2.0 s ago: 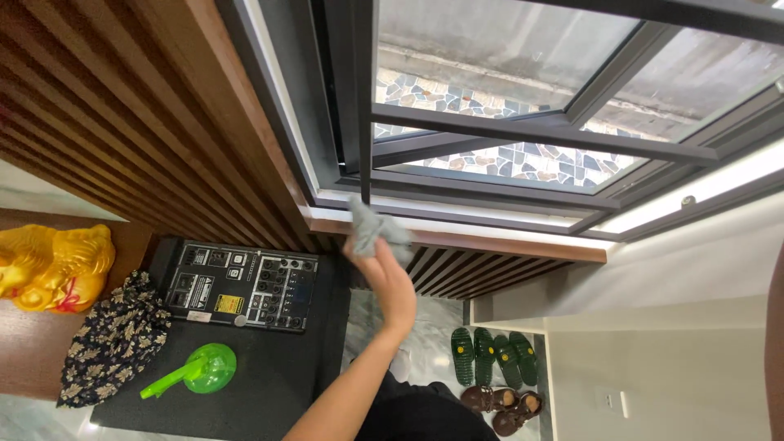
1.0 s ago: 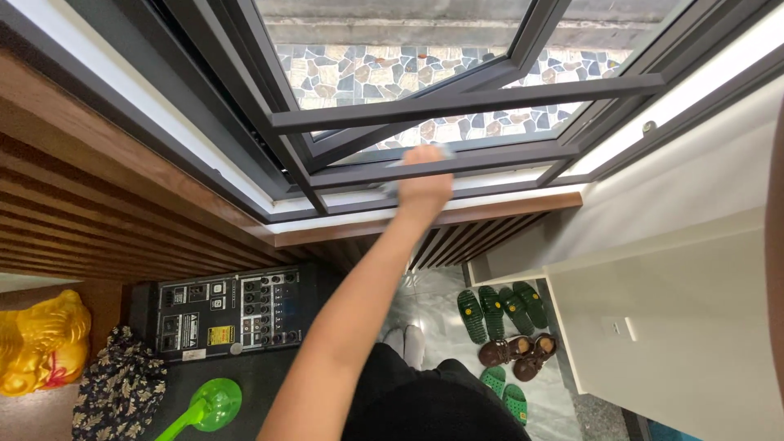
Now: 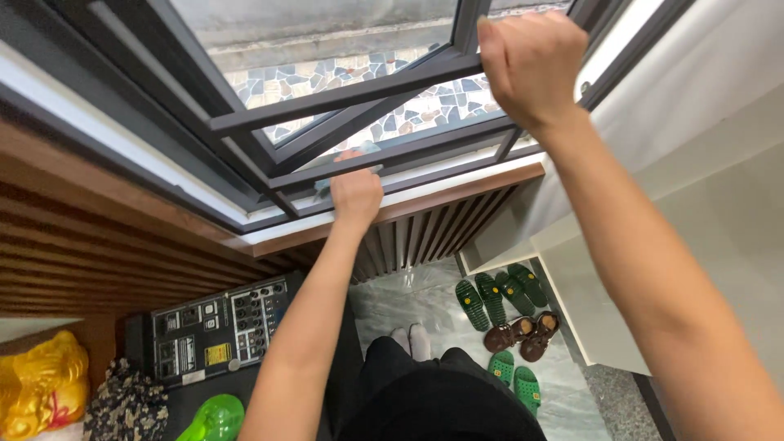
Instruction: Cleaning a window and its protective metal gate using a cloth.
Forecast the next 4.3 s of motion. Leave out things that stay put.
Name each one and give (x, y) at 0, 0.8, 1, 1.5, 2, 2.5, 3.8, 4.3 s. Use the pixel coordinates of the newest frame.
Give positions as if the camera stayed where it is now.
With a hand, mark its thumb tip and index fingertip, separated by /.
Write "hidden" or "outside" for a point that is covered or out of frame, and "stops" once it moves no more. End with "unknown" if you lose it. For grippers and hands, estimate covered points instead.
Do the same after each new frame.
grey-blue cleaning cloth: (348, 164) (448, 146) (445, 148) (391, 156) (424, 148) (450, 148) (404, 234) (393, 254)
left hand: (370, 173)/(361, 153) (506, 128)/(501, 111) (493, 137)/(500, 114) (376, 172)/(384, 154) (428, 174)/(422, 152) (521, 150)/(511, 129) (386, 227)/(403, 216) (387, 238)/(379, 235)
right hand: (490, 32)/(503, 60) (491, 40)/(503, 75) (492, 41)/(503, 75) (503, 39)/(512, 75) (513, 42)/(519, 74) (511, 51)/(510, 73) (467, 177)/(466, 163) (404, 266)/(394, 245)

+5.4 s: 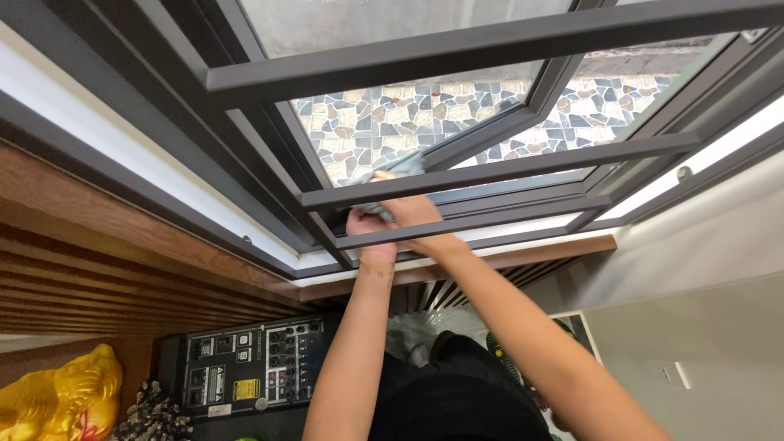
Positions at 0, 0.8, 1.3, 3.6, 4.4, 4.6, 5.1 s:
grey-blue cleaning cloth: (392, 178) (361, 167) (462, 109) (354, 110) (346, 116) (440, 86) (351, 137)
dark-framed glass window sash: (398, 98) (374, 41) (344, 32) (354, 40) (370, 42) (365, 47) (379, 34)
left hand: (357, 204)/(369, 188) (361, 198)/(374, 181) (368, 202)/(372, 191) (364, 209)/(372, 200) (365, 215)/(380, 200) (373, 215)/(380, 208) (374, 212)/(387, 197)
right hand: (381, 218)/(368, 189) (338, 197)/(344, 156) (411, 144)/(428, 126) (334, 158)/(327, 122) (324, 159)/(318, 124) (394, 114)/(432, 82) (335, 181)/(330, 148)

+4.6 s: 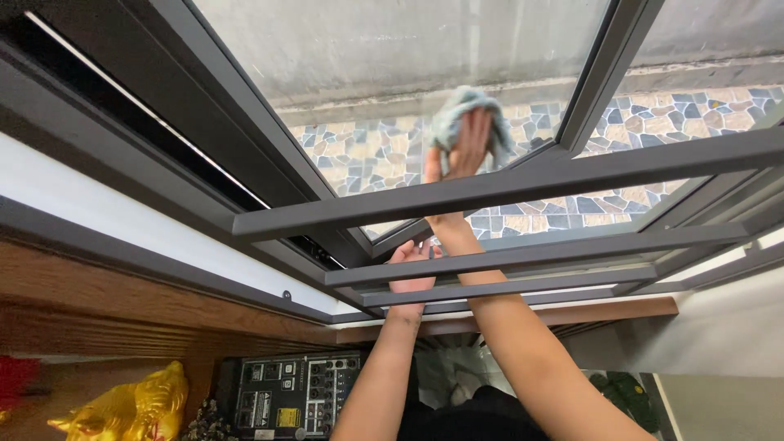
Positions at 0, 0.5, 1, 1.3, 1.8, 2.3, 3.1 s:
grey-blue cleaning cloth: (470, 123) (385, 172) (509, 139) (409, 163) (502, 226) (614, 292) (532, 32)
dark-framed glass window sash: (398, 86) (411, 73) (416, 70) (414, 70) (427, 55) (439, 41) outside
left hand: (407, 242)/(413, 235) (407, 240)/(420, 224) (416, 237)/(419, 224) (417, 239)/(424, 229) (425, 234)/(432, 222) (440, 216)/(446, 211) (428, 229)/(443, 228)
right hand: (426, 150)/(462, 119) (370, 214)/(365, 183) (476, 161)/(516, 136) (394, 195)/(393, 160) (516, 233)/(511, 221) (641, 275)/(601, 249) (482, 58)/outside

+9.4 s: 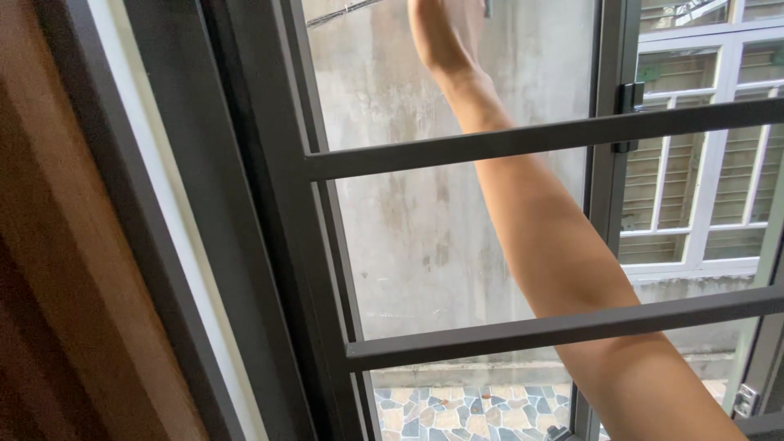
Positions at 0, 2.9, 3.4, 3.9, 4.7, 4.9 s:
grey-blue cleaning cloth: hidden (753, 152) (653, 147) (663, 299) outside outside
dark-framed glass window sash: hidden hidden hidden (429, 335) (425, 355) (428, 357)

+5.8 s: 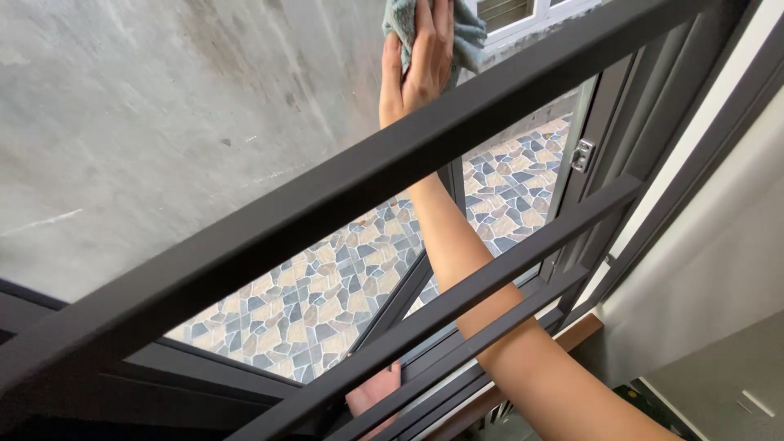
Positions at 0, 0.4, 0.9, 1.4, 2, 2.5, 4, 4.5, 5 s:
grey-blue cleaning cloth: (435, 31) (458, 169) (439, 172) (447, 192) (429, 221) (421, 209) (396, 242) (378, 221) (332, 258)
dark-framed glass window sash: (233, 147) (260, 218) (277, 225) (277, 208) (281, 213) (278, 210) (261, 223) (261, 213) (254, 210)
left hand: (345, 358)/(362, 342) (341, 351)/(363, 337) (341, 351)/(357, 334) (347, 345)/(357, 332) (347, 343)/(357, 331) (348, 341)/(355, 330) (368, 351)/(362, 331) (366, 350)/(361, 327) (365, 350)/(356, 324)
right hand: (393, 45)/(423, 2) (412, 162)/(437, 144) (425, 165)/(445, 158) (437, 186)/(451, 183) (411, 223)/(423, 215) (405, 208)/(422, 195) (383, 270)/(392, 247) (372, 243)/(382, 217) (336, 276)/(345, 244)

